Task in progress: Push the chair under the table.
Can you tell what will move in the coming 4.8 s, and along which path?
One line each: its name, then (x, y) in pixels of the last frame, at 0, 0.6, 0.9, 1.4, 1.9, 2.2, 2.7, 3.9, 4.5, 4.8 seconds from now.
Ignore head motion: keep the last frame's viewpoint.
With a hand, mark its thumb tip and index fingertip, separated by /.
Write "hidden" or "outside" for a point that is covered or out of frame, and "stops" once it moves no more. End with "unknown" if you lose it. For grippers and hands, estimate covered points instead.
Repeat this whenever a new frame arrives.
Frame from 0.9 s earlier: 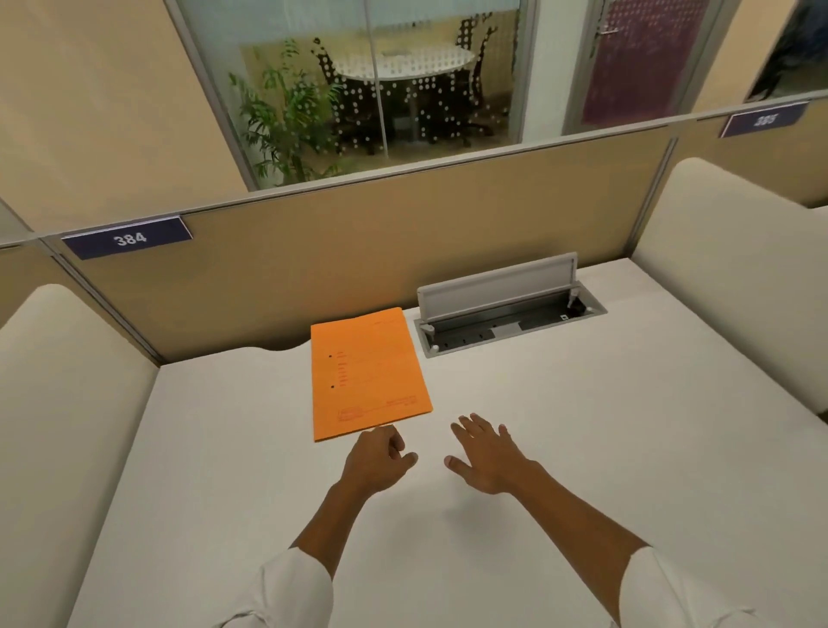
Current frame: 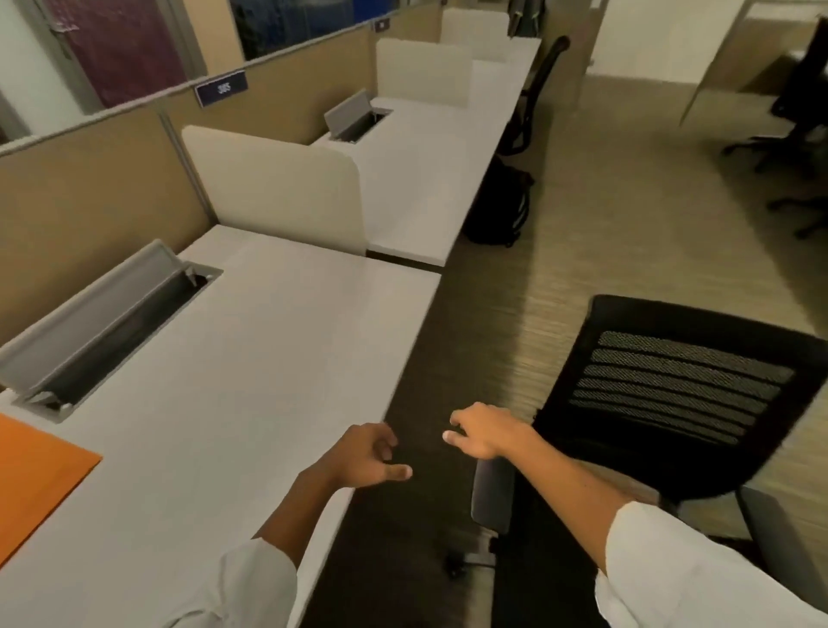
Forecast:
black mesh-back office chair: (647, 479) (647, 479) (647, 479) (647, 479) (647, 479) (650, 466) (657, 453) (736, 528) (761, 584) (765, 602)
left hand: (414, 469)/(399, 445) (577, 490)/(552, 465) (639, 458)/(616, 450) (660, 434)/(621, 424) (649, 387)/(612, 394) (702, 393)/(645, 391) (782, 337)/(698, 349) outside outside outside
right hand: (444, 434)/(457, 426) (634, 481)/(631, 464) (700, 491)/(690, 467) (752, 467)/(751, 420) (771, 398)/(781, 344) (787, 381)/(764, 338) outside/(785, 357) outside outside outside

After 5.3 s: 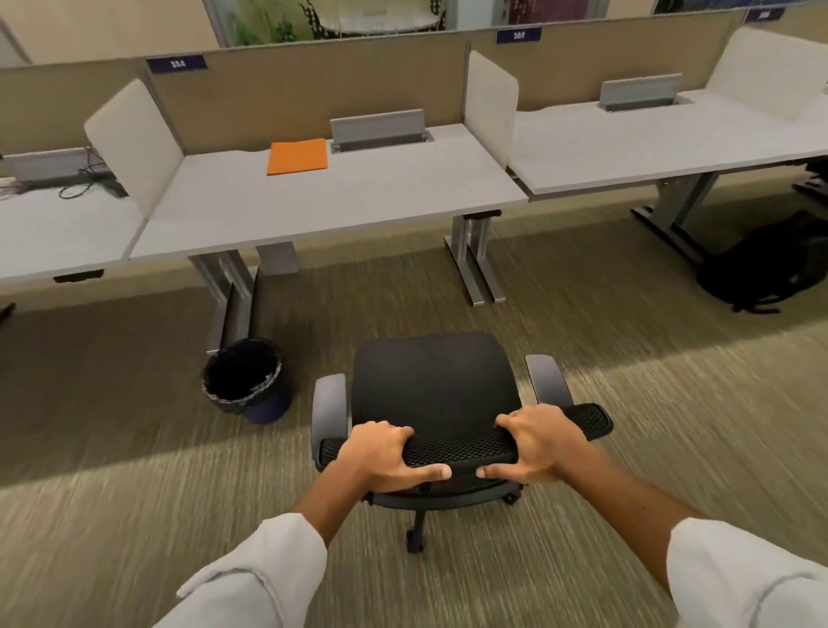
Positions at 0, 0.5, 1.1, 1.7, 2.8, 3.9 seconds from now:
black mesh-back office chair: (442, 427) (443, 398) (420, 355) (390, 296) (374, 256) (349, 243)
left hand: (446, 468)/(410, 449) (448, 420)/(412, 411) (411, 357)/(385, 353) (379, 281)/(361, 284) (361, 212)/(347, 223) (332, 201)/(320, 213)
right hand: (479, 473)/(506, 437) (479, 419)/(497, 392) (436, 352)/(461, 341) (398, 277)/(418, 274) (376, 211)/(393, 216) (346, 193)/(363, 190)

